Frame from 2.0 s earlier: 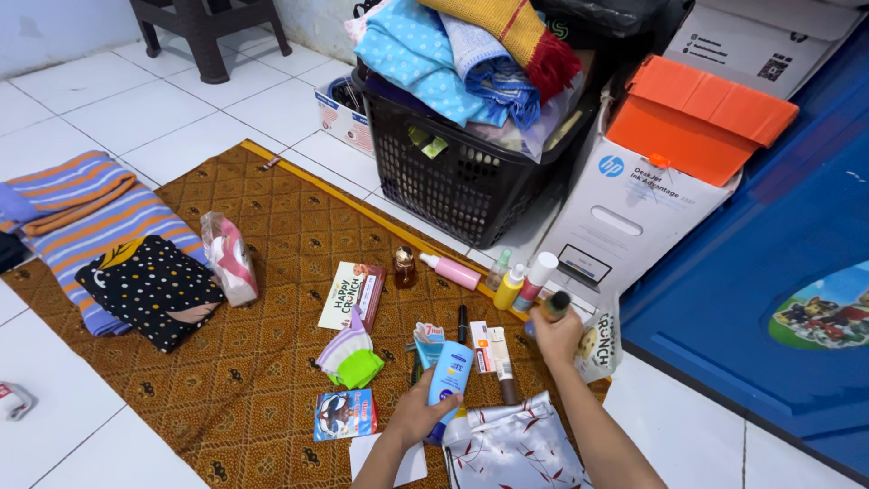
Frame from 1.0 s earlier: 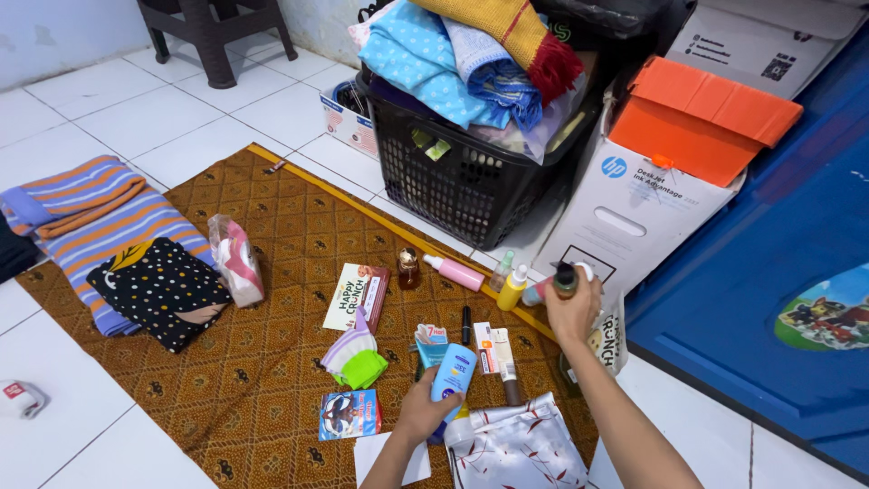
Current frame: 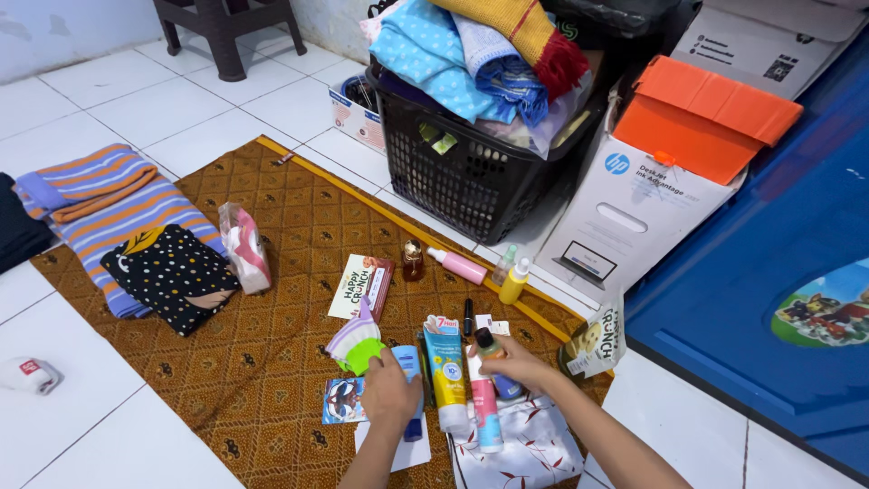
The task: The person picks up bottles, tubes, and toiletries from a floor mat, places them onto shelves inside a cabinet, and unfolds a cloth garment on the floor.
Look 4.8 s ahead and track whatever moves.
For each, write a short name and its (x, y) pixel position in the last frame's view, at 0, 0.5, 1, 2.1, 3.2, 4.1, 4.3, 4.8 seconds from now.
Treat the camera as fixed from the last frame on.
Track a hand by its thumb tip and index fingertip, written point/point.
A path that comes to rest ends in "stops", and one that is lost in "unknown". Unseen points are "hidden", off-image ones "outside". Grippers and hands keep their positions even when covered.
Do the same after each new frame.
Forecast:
small orange and blue bottle with black cap: (496, 361) (540, 350) (533, 349) (533, 349) (533, 349) (533, 349) (530, 352) (508, 329)
pink spray bottle: (462, 266) (462, 266) (462, 266) (446, 270) (436, 323) (428, 331) (406, 327) (372, 356)
yellow spray bottle: (513, 283) (513, 283) (513, 283) (518, 282) (458, 328) (451, 334) (429, 324) (398, 344)
small clear spray bottle with mint cap: (504, 265) (504, 265) (504, 265) (504, 265) hidden (465, 297) (444, 291) (412, 316)
left hand: (418, 379)/(387, 357) (448, 344)/(440, 321) (471, 302)/(450, 265) (453, 300)/(450, 279) (462, 344)/(458, 326) (446, 352)/(466, 311) (422, 341)/(443, 301) (393, 361)/(411, 324)
right hand: (482, 372)/(473, 356) (514, 343)/(528, 333) (523, 301)/(551, 276) (543, 273)/(559, 261) (498, 262)/(502, 238) (489, 280)/(481, 277) (532, 370)/(528, 340) (510, 341)/(499, 318)

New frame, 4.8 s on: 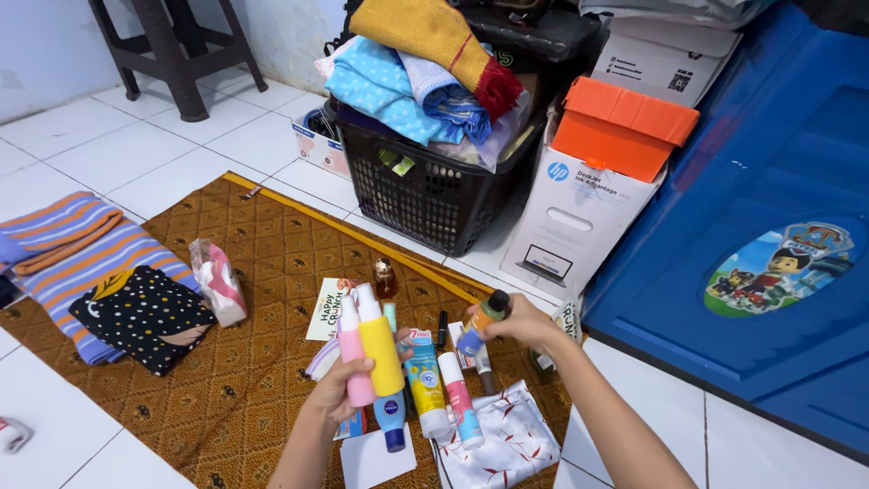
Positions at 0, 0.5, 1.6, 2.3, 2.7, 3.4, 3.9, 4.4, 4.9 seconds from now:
small orange and blue bottle with black cap: (481, 323) (466, 387) outside hidden hidden hidden hidden hidden hidden
pink and blue bottle with white cap: (459, 399) (454, 393) outside hidden hidden hidden hidden hidden hidden
pink spray bottle: (354, 359) (368, 370) (723, 54) hidden hidden hidden hidden hidden hidden
yellow spray bottle: (379, 348) (392, 359) (807, 65) hidden hidden hidden hidden hidden hidden
small clear spray bottle with mint cap: (390, 319) hidden outside hidden hidden hidden hidden hidden hidden
left hand: (375, 363)/(390, 327) (389, 374)/(404, 343) (843, 49)/(789, 65) unknown
right hand: (484, 334)/(473, 314) (446, 407)/(463, 393) outside unknown

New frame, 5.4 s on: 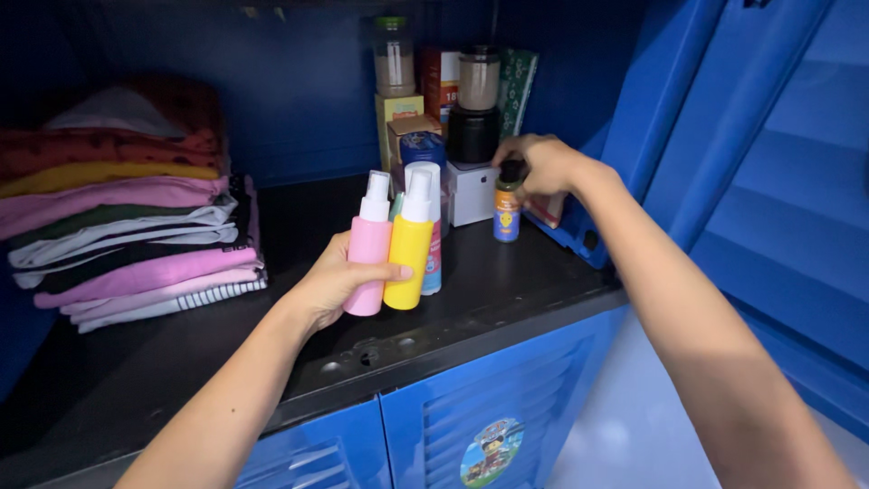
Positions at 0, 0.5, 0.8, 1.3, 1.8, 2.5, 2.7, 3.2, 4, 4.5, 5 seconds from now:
small orange and blue bottle with black cap: (508, 204) (502, 202) (498, 205) (488, 226) stops
pink and blue bottle with white cap: (433, 242) (433, 242) (433, 242) (430, 244) (475, 209) (474, 196) (460, 210) stops
pink spray bottle: (368, 254) (369, 257) (367, 257) (359, 253) (353, 250) (356, 235) (389, 217) (415, 209) (323, 206) (337, 202) (345, 200)
yellow spray bottle: (409, 251) (408, 254) (404, 255) (401, 248) (391, 246) (393, 228) (425, 214) (505, 213) (466, 251) (437, 234) (481, 224)
small clear spray bottle with mint cap: (398, 206) (398, 209) (397, 209) hidden hidden hidden hidden (441, 196) hidden hidden hidden
left hand: (404, 275)/(405, 245) (405, 277)/(405, 245) (404, 279)/(405, 247) (396, 271)/(399, 244) (391, 266)/(389, 240) (397, 248)/(393, 219) (432, 229)/(426, 198) (452, 216)/(450, 189) (355, 207)/(335, 194) (368, 207)/(351, 187) (374, 204)/(361, 187)
right hand: (520, 201)/(501, 162) (512, 192)/(497, 167) (507, 180)/(486, 156) (429, 234)/(404, 184) (476, 203)/(459, 151) (486, 187)/(461, 111) (449, 135)/(447, 103) (491, 168)/(498, 134) (468, 232)/(469, 177) (446, 221)/(450, 171) (491, 210)/(488, 161)

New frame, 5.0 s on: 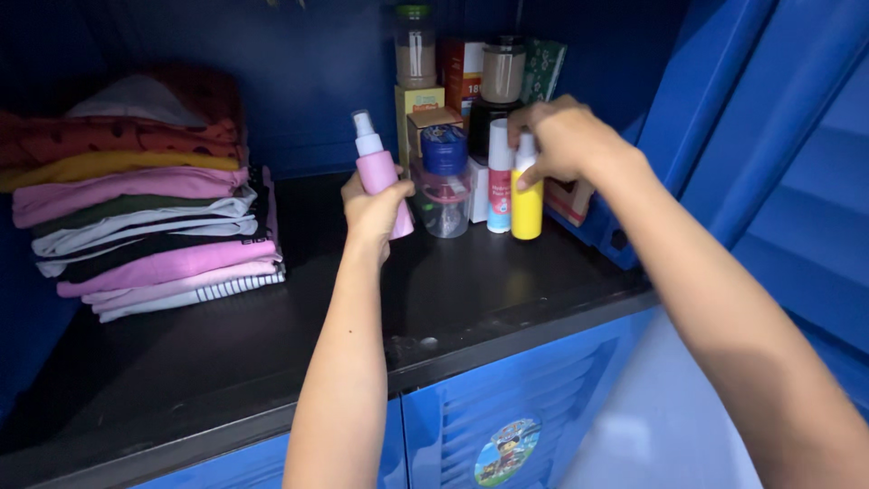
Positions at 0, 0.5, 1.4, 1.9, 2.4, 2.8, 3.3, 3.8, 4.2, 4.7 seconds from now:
pink and blue bottle with white cap: (500, 181) (500, 181) (503, 181) (502, 179) (500, 162) stops
pink spray bottle: (382, 182) (384, 184) (394, 183) (402, 180) (438, 191) (475, 212) (491, 216) (510, 212) (513, 211) (503, 210)
yellow spray bottle: (527, 197) (544, 198) stops
small clear spray bottle with mint cap: hidden hidden hidden hidden (469, 194) (531, 203) (551, 229) (559, 225) (548, 216) (483, 217)
left hand: (410, 186)/(397, 170) (413, 190)/(401, 175) (424, 191)/(413, 172) (433, 189)/(426, 169) (466, 199)/(463, 183) (495, 218)/(469, 200) (500, 237)/(473, 197) (516, 228)/(493, 187) (508, 239)/(488, 225) (484, 264)/(473, 243)
right hand: (524, 191)/(521, 143) (543, 193)/(545, 148) (503, 153)/(495, 121) (488, 148)/(487, 100) (468, 198)/(455, 173) (522, 209)/(542, 172) (544, 233)/(556, 177) (553, 230)/(559, 169) (544, 221)/(552, 164) (480, 234)/(482, 173)

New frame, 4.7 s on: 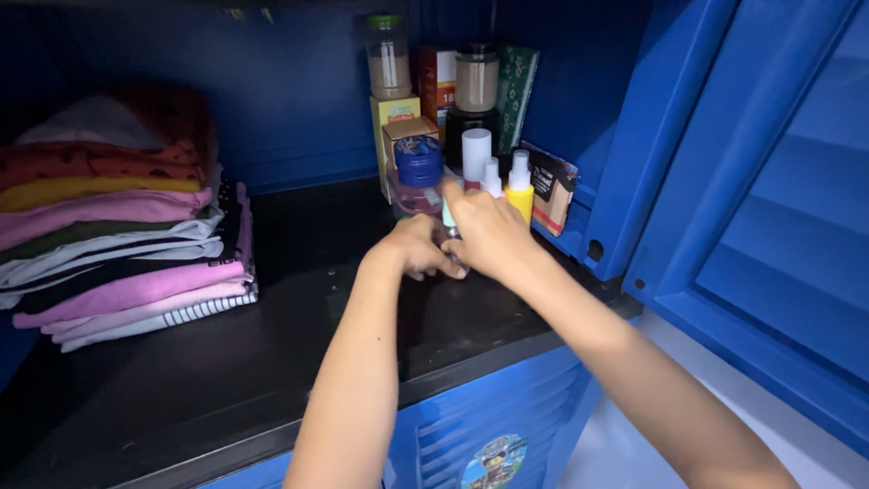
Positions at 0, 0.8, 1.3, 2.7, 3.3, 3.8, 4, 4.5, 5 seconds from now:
yellow spray bottle: (519, 197) (511, 225) (509, 222) hidden hidden hidden hidden hidden hidden
left hand: (457, 278)/(446, 256) (459, 259)/(437, 236) (448, 258)/(434, 242) outside outside outside outside outside outside
right hand: (450, 248)/(450, 184) (526, 190)/(520, 152) (519, 210)/(515, 158) outside outside outside outside outside outside

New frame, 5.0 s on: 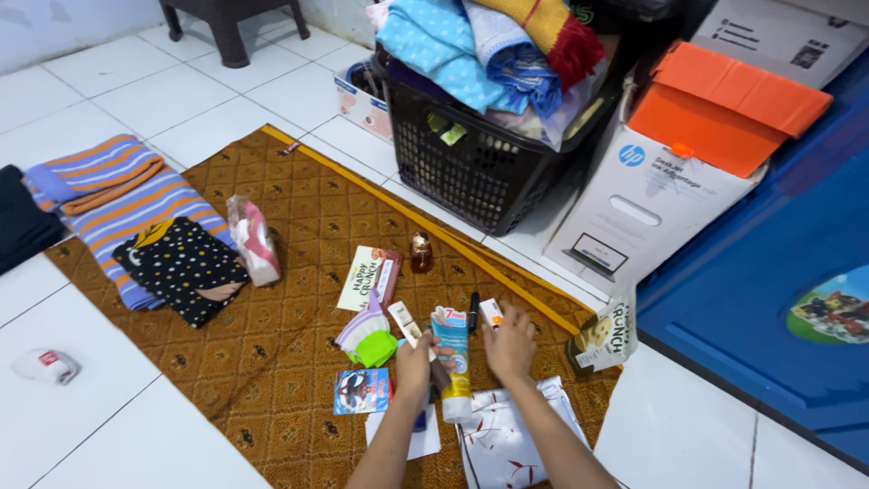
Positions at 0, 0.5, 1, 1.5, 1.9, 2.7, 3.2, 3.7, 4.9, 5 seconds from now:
blue Nivea lotion bottle: (414, 364) (414, 364) (414, 364) (414, 364) (414, 364) (405, 357) (628, 199) hidden hidden hidden
slim white tube with brown cap: (413, 337) (389, 334) (345, 347) (296, 358) (372, 376) (379, 354) (552, 208) hidden hidden hidden
small white and orange box: (492, 314) (468, 333) (385, 359) (337, 357) (391, 375) (401, 359) (597, 216) hidden hidden hidden
slim black cosmetic stick: (474, 310) (474, 310) (477, 302) (478, 316) (483, 327) (583, 289) (713, 239) hidden hidden hidden
blue and yellow lotion tube: (452, 361) (452, 361) (452, 361) (452, 361) (461, 345) (444, 359) (697, 241) hidden hidden hidden
left hand: (426, 333)/(438, 342) (416, 338)/(409, 355) (388, 364)/(379, 361) (340, 362)/(328, 370) (394, 375)/(399, 373) (399, 357)/(408, 350) (586, 206)/(606, 203) unknown
right hand: (487, 326)/(500, 308) (483, 336)/(475, 315) (470, 319)/(464, 298) (471, 317)/(482, 311) (441, 364)/(491, 337) (428, 348)/(429, 351) (694, 214)/(659, 218) unknown

